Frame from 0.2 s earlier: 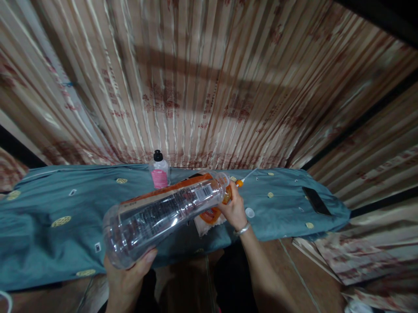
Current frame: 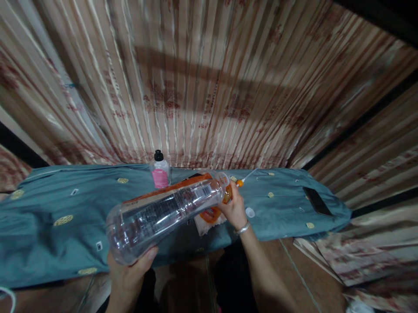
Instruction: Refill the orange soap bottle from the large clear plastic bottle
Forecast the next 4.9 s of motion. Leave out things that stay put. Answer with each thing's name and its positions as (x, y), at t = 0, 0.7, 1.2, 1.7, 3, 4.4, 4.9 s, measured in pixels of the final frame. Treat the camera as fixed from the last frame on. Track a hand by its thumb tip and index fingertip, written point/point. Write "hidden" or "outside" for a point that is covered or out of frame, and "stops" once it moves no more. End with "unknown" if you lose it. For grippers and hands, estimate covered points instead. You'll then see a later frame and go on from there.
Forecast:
large clear plastic bottle: hidden hidden (175, 204) (176, 206) (168, 209) stops

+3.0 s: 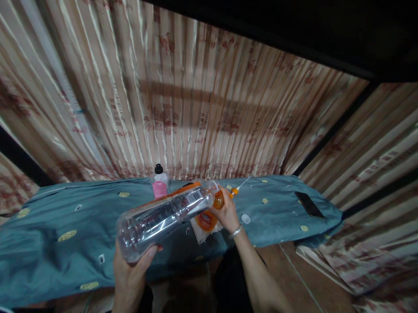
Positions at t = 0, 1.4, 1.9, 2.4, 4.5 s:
left hand: (155, 240)/(139, 223) (156, 243)/(140, 230) (157, 242)/(139, 229) (157, 242)/(143, 240) unknown

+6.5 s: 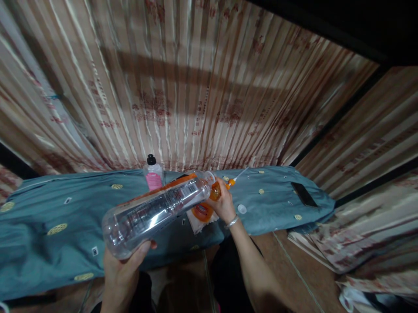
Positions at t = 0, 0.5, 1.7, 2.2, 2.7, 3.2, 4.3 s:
large clear plastic bottle: hidden (163, 209) (189, 217) (185, 210) (159, 205) (152, 216) (151, 215)
right hand: (201, 196)/(210, 178) (200, 196)/(210, 178) (204, 194)/(212, 179) (202, 196)/(212, 181) (201, 196)/(211, 180) (199, 196)/(211, 176) (235, 180)/(234, 169)

